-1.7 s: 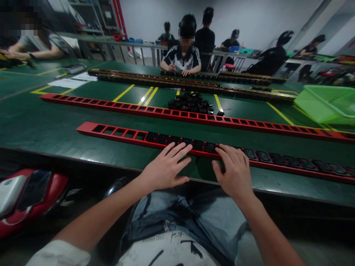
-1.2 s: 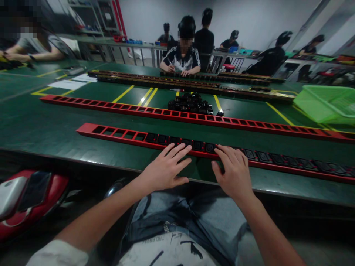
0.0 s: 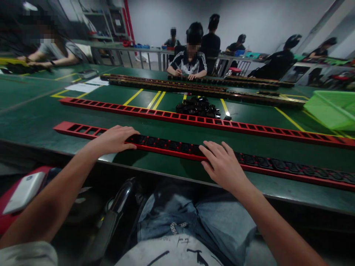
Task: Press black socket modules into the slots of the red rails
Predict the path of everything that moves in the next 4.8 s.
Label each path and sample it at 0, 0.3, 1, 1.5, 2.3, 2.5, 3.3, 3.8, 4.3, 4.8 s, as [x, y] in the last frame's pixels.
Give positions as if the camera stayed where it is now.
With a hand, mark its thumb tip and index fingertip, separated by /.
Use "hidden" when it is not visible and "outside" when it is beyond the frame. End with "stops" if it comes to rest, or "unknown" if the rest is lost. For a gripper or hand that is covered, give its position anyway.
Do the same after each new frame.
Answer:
red rail fitted with black socket modules: [236, 160] [202, 153] [194, 153] stops
left hand: [138, 145]/[140, 137] [110, 138]/[108, 131] [155, 158]/[159, 141] [155, 159]/[160, 142] [158, 159]/[163, 149] [161, 158]/[165, 146] [172, 160]/[176, 146] stops
right hand: [205, 160]/[200, 148] [208, 159]/[207, 147] stops

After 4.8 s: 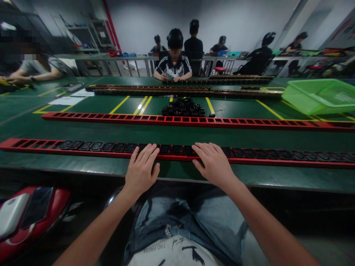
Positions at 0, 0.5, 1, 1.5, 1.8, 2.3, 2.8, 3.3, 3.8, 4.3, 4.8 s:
left hand: [157, 163]/[161, 149] [157, 163]/[161, 149] [169, 161]/[171, 151] [169, 156]/[172, 150] [169, 155]/[172, 149] [168, 156]/[172, 151] [171, 160]/[174, 150] [173, 161]/[180, 152] [177, 163]/[183, 148] [179, 162]/[183, 150] [99, 162]/[98, 153]

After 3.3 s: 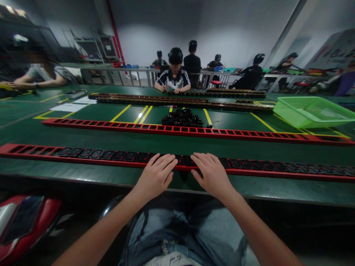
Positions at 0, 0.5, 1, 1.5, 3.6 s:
dark smartphone: [23, 218] [23, 218] [23, 218] [23, 218] [29, 204]
left hand: [171, 171]/[178, 161] [175, 172]/[181, 158] [177, 172]/[181, 159] [98, 170]/[97, 161] [53, 204]/[31, 204]

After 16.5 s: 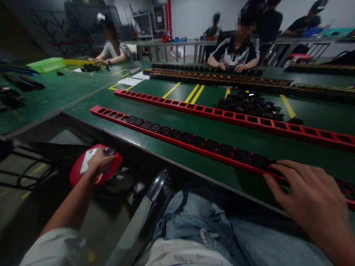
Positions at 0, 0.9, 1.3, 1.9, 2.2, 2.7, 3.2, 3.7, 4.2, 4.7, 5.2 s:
dark smartphone: hidden hidden hidden hidden [108, 159] [110, 162] [114, 167] stops
right hand: [267, 172]/[274, 166] [269, 174]/[272, 167] [269, 174]/[273, 167] [269, 174]/[273, 167] [269, 173]/[273, 167] [270, 174]/[271, 166] [272, 176]/[268, 167] stops

